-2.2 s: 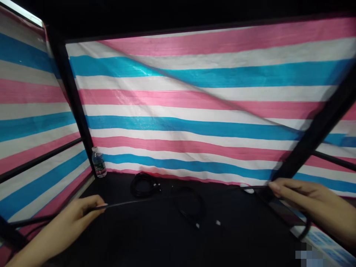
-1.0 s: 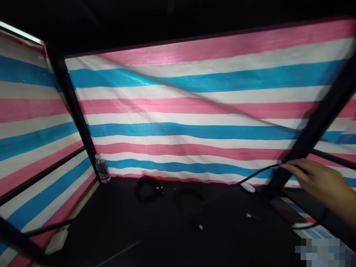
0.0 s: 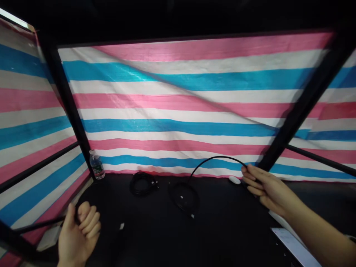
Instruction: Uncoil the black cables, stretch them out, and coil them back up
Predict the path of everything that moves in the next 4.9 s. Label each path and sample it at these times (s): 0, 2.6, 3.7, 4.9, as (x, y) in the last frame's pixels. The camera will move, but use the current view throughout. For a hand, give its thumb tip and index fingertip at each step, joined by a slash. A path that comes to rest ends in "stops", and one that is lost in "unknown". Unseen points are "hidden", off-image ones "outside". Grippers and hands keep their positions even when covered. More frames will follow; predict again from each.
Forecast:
black cable with silver plugs: (177, 199) (171, 197) (173, 199) (168, 200)
left hand: (77, 202)/(78, 223) (161, 182)/(164, 186) (166, 188)/(165, 186) (167, 192)/(163, 198)
right hand: (245, 164)/(244, 170) (164, 187)/(161, 184) (170, 181)/(168, 190) (171, 186)/(174, 197)

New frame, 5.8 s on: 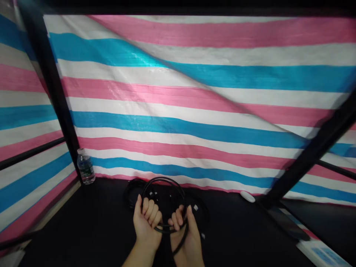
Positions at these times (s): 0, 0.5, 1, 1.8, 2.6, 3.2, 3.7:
black cable with silver plugs: (164, 205) (174, 236) (171, 220) (182, 237) (175, 208) (172, 219) (174, 226)
left hand: (142, 195)/(144, 216) (162, 204)/(164, 215) (150, 195)/(147, 210) (163, 201)/(161, 210) (160, 197)/(157, 212) (154, 198)/(148, 214) (167, 202)/(160, 212)

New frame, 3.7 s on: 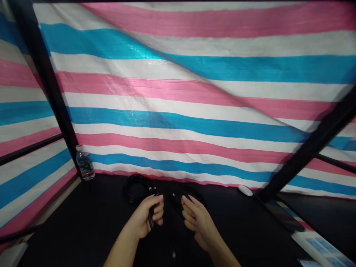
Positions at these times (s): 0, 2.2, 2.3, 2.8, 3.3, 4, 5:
black cable with silver plugs: (172, 219) (172, 239) (170, 237) (134, 187) (136, 187) (135, 189) (133, 190)
black cable with silver plugs: (190, 203) (190, 203) (190, 203) (190, 203) (190, 203) (190, 203) (186, 210)
left hand: (165, 196)/(158, 206) (172, 218)/(171, 220) (169, 213)/(170, 216) (134, 175)/(131, 176) (132, 180)/(129, 177) (135, 177)/(133, 172) (173, 212)/(174, 208)
right hand: (183, 195)/(185, 205) (173, 215)/(173, 216) (174, 212)/(172, 210) (180, 195)/(177, 194) (178, 197)/(174, 197) (176, 213)/(176, 210) (183, 205)/(177, 202)

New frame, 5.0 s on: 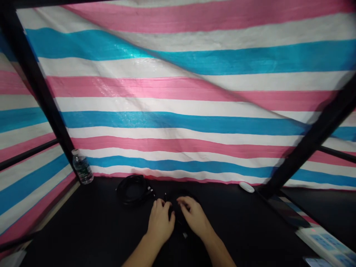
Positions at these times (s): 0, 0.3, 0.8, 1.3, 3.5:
black cable with silver plugs: (183, 211) (181, 219) (179, 229) (171, 213) (155, 238)
left hand: (172, 212)/(173, 209) (170, 216)/(171, 206) (171, 206)/(170, 208) (156, 189)/(157, 203) (50, 242)/(49, 239)
right hand: (182, 205)/(176, 202) (186, 207)/(184, 199) (179, 201)/(180, 204) (183, 195)/(181, 191) unknown

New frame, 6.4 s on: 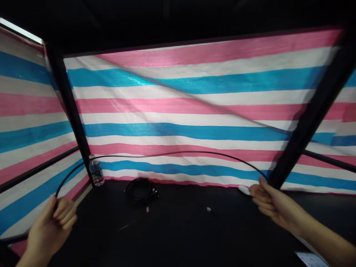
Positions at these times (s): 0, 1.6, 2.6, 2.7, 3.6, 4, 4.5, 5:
black cable with silver plugs: (167, 154) (177, 200) (170, 191) (168, 186) (159, 193) (155, 195) (166, 213) (165, 217)

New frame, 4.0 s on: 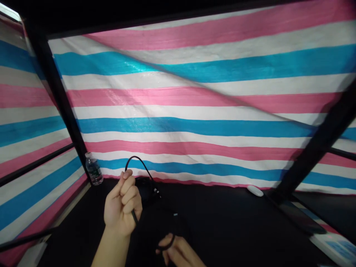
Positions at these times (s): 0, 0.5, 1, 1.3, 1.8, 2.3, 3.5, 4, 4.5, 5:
black cable with silver plugs: (156, 200) (168, 221) (168, 224) (168, 223) (170, 230) (169, 211) (158, 201) (168, 223) (171, 224) (170, 220)
left hand: (127, 175)/(121, 180) (148, 206)/(146, 209) (166, 198)/(167, 215) (167, 210)/(162, 215) (169, 212)/(166, 215) (153, 190)/(149, 203) (136, 188)/(135, 206) (158, 193)/(159, 197) (164, 199)/(159, 211) (167, 203)/(158, 213)
right hand: (164, 248)/(159, 249) (202, 210)/(196, 220) (170, 215)/(169, 224) (168, 207)/(163, 202) (171, 209)/(171, 217) (179, 193)/(176, 200) (189, 205)/(170, 199) (173, 198)/(172, 207) (171, 200)/(176, 207) (174, 195)/(176, 204)

